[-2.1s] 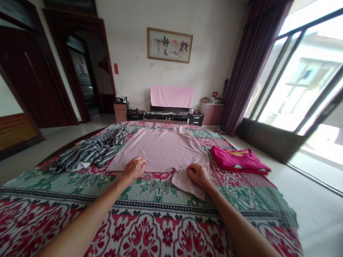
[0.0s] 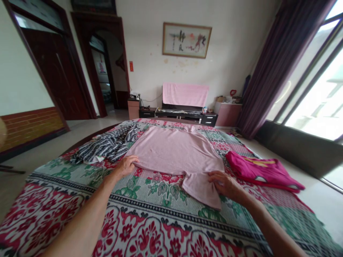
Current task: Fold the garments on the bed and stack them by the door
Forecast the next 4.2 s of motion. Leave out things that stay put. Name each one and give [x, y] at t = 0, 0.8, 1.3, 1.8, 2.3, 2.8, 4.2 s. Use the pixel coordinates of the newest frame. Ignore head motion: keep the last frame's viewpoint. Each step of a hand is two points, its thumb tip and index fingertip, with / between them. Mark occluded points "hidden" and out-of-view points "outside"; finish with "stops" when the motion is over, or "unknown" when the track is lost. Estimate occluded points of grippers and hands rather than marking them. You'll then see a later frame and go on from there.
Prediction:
light pink T-shirt: [173, 152] [173, 152] [175, 142] [172, 143] stops
left hand: [130, 166]/[138, 163] [131, 161]/[136, 161] [140, 144]/[140, 144] [136, 147]/[134, 142] [133, 145]/[131, 142] [135, 143]/[133, 145] [137, 148]/[137, 146]

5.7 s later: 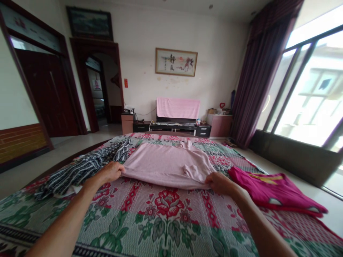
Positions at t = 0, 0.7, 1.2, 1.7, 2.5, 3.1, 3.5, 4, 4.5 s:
light pink T-shirt: [167, 163] [165, 169] stops
left hand: [117, 173]/[123, 176] [114, 182]/[116, 185] [149, 176]/[150, 178] [186, 180]/[187, 180] [188, 182]/[191, 176] [186, 178]/[189, 171] [195, 184]/[196, 182] [204, 203]/[208, 206] [208, 202]/[211, 199]

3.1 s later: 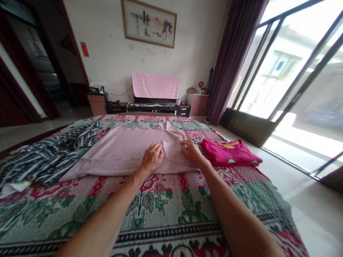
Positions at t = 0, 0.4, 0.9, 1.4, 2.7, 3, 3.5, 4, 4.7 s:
left hand: [162, 154]/[165, 147] [169, 158]/[171, 156] [178, 172]/[181, 174] [181, 171]/[184, 168] [183, 176]/[187, 174] [183, 176]/[186, 175] [171, 163]/[175, 159] [166, 162]/[167, 158] [159, 147]/[158, 149]
right hand: [184, 147]/[180, 144] [192, 153]/[192, 157] [200, 163]/[196, 162] [197, 151]/[194, 152] [187, 153]/[186, 154] [187, 150]/[186, 151] [185, 146]/[181, 144] [182, 153]/[178, 151] [181, 152]/[176, 149]

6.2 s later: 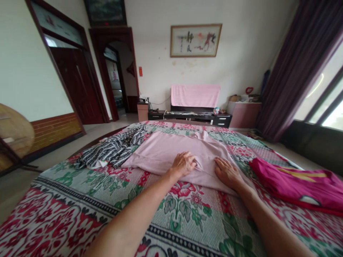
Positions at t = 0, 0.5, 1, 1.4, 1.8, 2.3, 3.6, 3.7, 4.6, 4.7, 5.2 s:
left hand: [194, 163]/[194, 162] [134, 156]/[137, 152] [134, 153]/[136, 153] [133, 154]/[135, 154] [134, 150]/[136, 151] [130, 155]/[135, 148] [148, 159]/[142, 153] [148, 158]/[142, 151] [136, 161]/[139, 160] [136, 161]/[139, 160] [131, 169]/[134, 166]
right hand: [217, 166]/[214, 160] [210, 166]/[203, 161] [196, 174]/[191, 170] [197, 174]/[191, 170] [196, 174]/[191, 170] [196, 174]/[190, 170] [196, 174]/[191, 169] [197, 174]/[192, 169] [196, 174]/[192, 169] [201, 176]/[196, 171] [231, 196]/[222, 189]

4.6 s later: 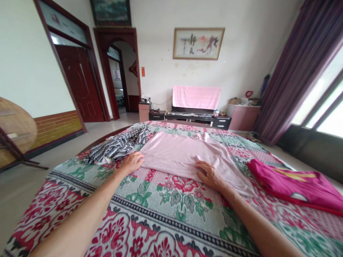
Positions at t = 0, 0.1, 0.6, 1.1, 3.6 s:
light pink T-shirt: [181, 155] [181, 156] [182, 155] [182, 153] [178, 170]
left hand: [142, 159]/[144, 158] [142, 159]/[144, 158] [138, 166]/[140, 164] [139, 158]/[142, 158] [129, 174]/[122, 173]
right hand: [199, 172]/[194, 167] [203, 174]/[199, 169] [231, 193]/[222, 186] [231, 183]/[222, 181] [216, 183]/[213, 184]

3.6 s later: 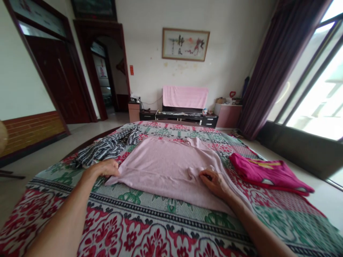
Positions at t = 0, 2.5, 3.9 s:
left hand: [121, 175]/[114, 174] [158, 155]/[156, 153] [141, 144]/[141, 144]
right hand: [202, 176]/[200, 177] [214, 151]/[213, 146] [200, 152]/[199, 151]

